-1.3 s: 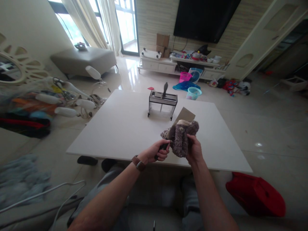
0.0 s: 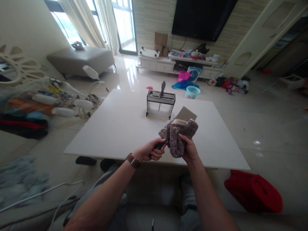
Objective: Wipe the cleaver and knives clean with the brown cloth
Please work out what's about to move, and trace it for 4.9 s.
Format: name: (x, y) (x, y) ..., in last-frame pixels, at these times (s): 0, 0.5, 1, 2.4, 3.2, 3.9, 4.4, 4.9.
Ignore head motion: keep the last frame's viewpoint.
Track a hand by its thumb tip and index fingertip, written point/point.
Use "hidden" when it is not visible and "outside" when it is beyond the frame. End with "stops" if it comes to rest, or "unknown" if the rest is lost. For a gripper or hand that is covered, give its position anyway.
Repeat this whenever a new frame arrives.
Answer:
steel cleaver with black handle: (182, 116) (181, 116) (180, 118) (182, 118) (157, 144) (159, 142) (156, 143) (156, 141)
fluffy brown cloth: (179, 135) (176, 136) (175, 136) (175, 136) (175, 142) (180, 136) (175, 139) (177, 137)
left hand: (166, 140)/(159, 149) (166, 142)/(160, 149) (165, 147)/(162, 149) (160, 142)/(160, 145) (140, 139)/(142, 141) stops
right hand: (179, 134)/(178, 131) (176, 135)/(176, 130) (173, 135)/(175, 131) (175, 135)/(177, 130) (172, 141)/(174, 135) (179, 134)/(180, 130) (173, 138)/(175, 132) (175, 135)/(178, 130)

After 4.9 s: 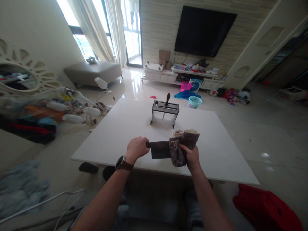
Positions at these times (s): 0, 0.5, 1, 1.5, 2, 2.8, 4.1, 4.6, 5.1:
steel cleaver with black handle: (162, 150) (165, 142) (169, 143) (189, 129) stops
left hand: (145, 146)/(147, 148) (150, 144)/(151, 146) (160, 147)/(160, 150) (165, 149)/(164, 151) stops

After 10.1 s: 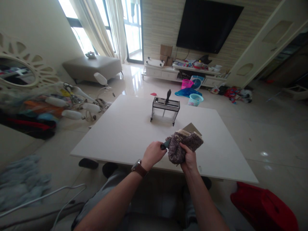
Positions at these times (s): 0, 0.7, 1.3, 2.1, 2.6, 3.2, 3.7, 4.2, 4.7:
steel cleaver with black handle: (189, 128) (185, 125) (187, 126) (171, 128) (161, 123) (191, 125) (178, 140) (191, 126) (176, 140)
fluffy brown cloth: (182, 144) (180, 141) (180, 143) (191, 139) (187, 138) (184, 141) (195, 139) (184, 142) (195, 140)
left hand: (164, 149)/(164, 151) (164, 148)/(164, 150) (168, 148)/(168, 151) (160, 138)/(157, 138) (164, 135)/(166, 142) (176, 154)/(175, 159) (172, 157)/(170, 158) (175, 157)/(176, 156) (165, 155)/(166, 156)
right hand: (180, 143)/(182, 139) (179, 142)/(183, 137) (175, 144)/(179, 139) (189, 138)/(191, 135) (187, 139)/(188, 134) (180, 142)/(184, 138) (190, 139)/(194, 136) (179, 142)/(184, 138) (191, 139)/(195, 136)

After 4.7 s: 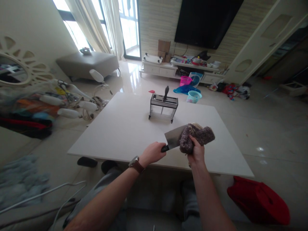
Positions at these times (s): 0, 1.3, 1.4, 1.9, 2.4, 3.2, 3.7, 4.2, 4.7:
steel cleaver with black handle: (175, 137) (191, 123) (190, 123) (172, 132) (177, 127) (192, 122) (195, 124) (191, 123) (189, 123)
fluffy brown cloth: (193, 137) (182, 138) (182, 138) (184, 134) (182, 137) (183, 137) (185, 138) (182, 138) (179, 138)
left hand: (164, 152)/(164, 153) (171, 151)/(172, 150) (171, 151)/(171, 150) (172, 151)/(173, 150) (170, 150)/(171, 148) (171, 152)/(172, 152) (170, 151)/(171, 151) (168, 152)/(169, 150) (166, 153)/(168, 154)
right hand: (189, 136)/(193, 133) (179, 137)/(182, 135) (179, 137)/(182, 134) (189, 135)/(190, 134) (181, 136)/(183, 131) (180, 138)/(182, 134) (182, 138)/(185, 134) (181, 138)/(184, 134) (174, 140)/(177, 136)

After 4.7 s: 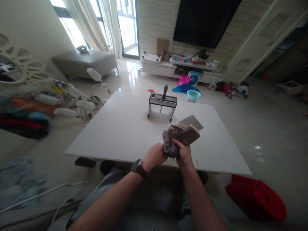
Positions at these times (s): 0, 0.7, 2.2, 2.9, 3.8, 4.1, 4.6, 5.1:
steel cleaver with black handle: (188, 122) (170, 136) (164, 139) (164, 140) (164, 140) (164, 140) (166, 140) (168, 137)
fluffy brown cloth: (178, 137) (193, 136) (184, 139) (184, 140) (184, 139) (184, 140) (186, 138) (194, 134)
left hand: (165, 152)/(167, 153) (153, 148)/(155, 149) (145, 147)/(147, 148) (146, 148)/(147, 149) (145, 148)/(147, 149) (145, 148)/(147, 149) (146, 148)/(149, 149) (150, 148)/(152, 148)
right hand: (172, 139)/(176, 135) (188, 135)/(191, 133) (181, 139)/(183, 133) (181, 139)/(183, 135) (181, 139)/(183, 135) (181, 139)/(183, 135) (183, 138)/(185, 134) (192, 133)/(192, 130)

